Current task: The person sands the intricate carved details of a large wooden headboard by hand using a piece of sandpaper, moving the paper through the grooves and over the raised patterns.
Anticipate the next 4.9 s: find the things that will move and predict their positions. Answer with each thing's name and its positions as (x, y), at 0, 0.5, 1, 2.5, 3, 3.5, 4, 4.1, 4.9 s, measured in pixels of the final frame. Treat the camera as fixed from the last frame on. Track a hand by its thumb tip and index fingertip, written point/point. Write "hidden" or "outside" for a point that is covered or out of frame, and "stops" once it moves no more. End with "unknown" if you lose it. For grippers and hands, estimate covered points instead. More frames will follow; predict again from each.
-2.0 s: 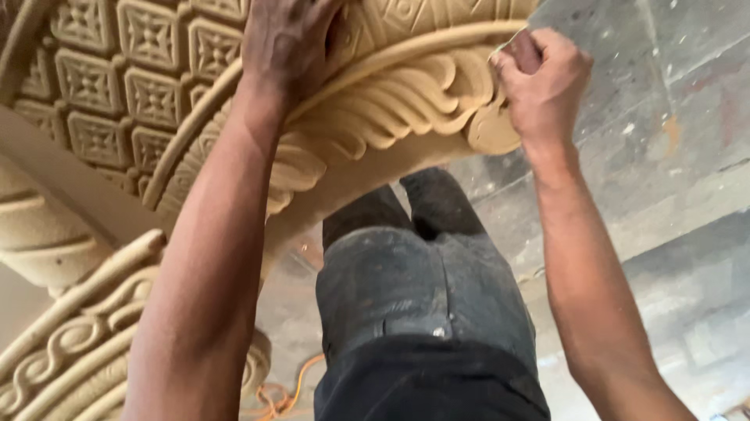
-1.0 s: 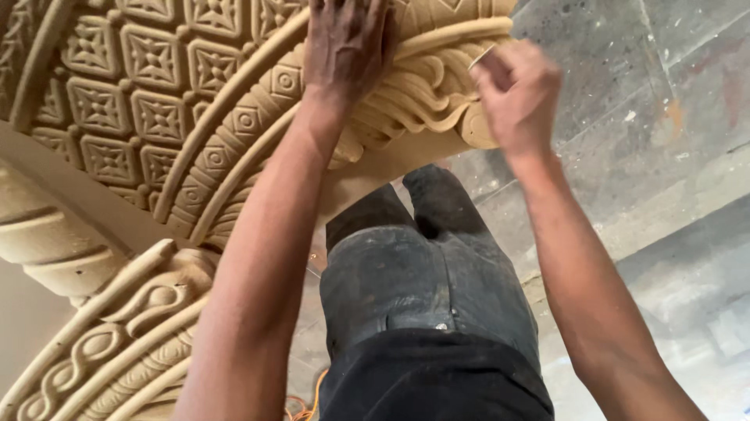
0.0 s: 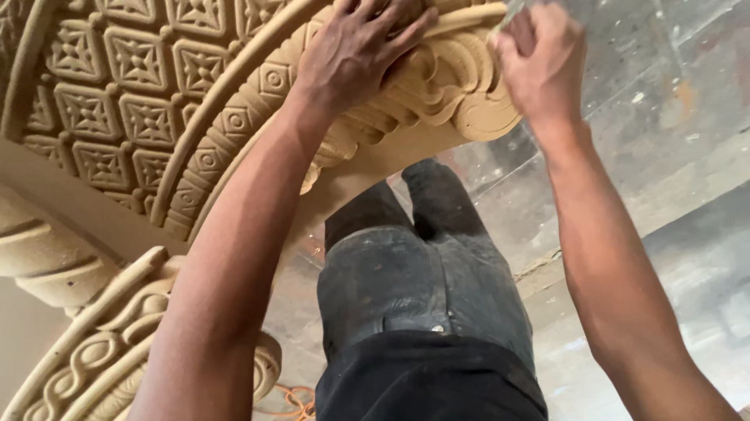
folded reddish-brown sandpaper: (516, 26) (516, 84) (522, 59) (503, 109) (497, 112) (540, 84) (499, 34) (504, 39) (538, 94)
right hand: (504, 47)/(519, 47) (502, 78)/(516, 86) (511, 77)/(525, 88) (490, 103)/(504, 108) (496, 104)/(505, 105) (516, 75)/(535, 90) (498, 35)/(507, 38) (500, 37)/(506, 36) (517, 88)/(534, 92)

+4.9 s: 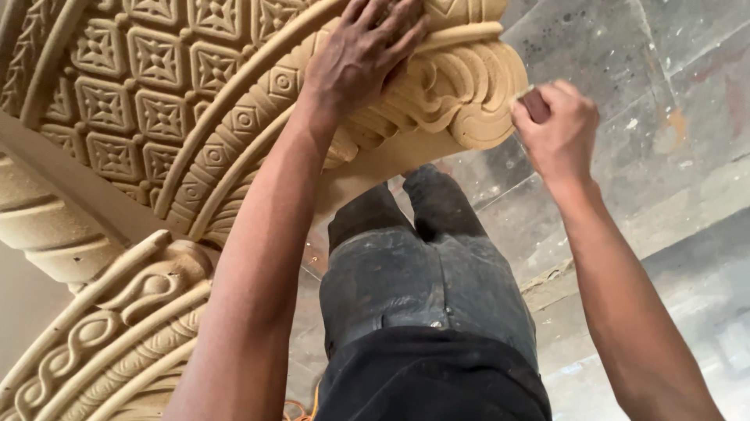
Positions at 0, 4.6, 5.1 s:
folded reddish-brown sandpaper: (533, 104) (519, 79) (519, 52)
right hand: (514, 97)/(529, 102) (541, 77)/(547, 84) (541, 23)/(541, 24)

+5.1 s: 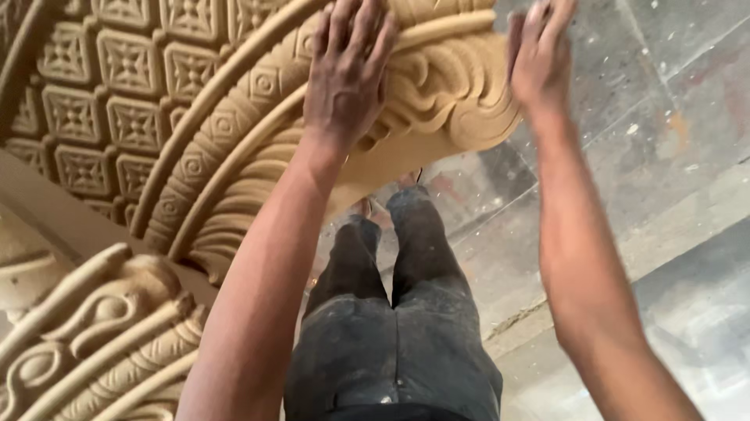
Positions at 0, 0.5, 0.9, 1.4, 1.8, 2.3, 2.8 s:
folded reddish-brown sandpaper: (516, 42) (499, 73) (511, 95) (499, 107) (491, 119) (467, 133) (490, 111)
right hand: (537, 8)/(536, 12) (508, 51)/(523, 43) (536, 75)/(538, 53) (513, 94)/(530, 64) (507, 110)/(528, 79) (496, 117)/(522, 87) (515, 92)/(541, 59)

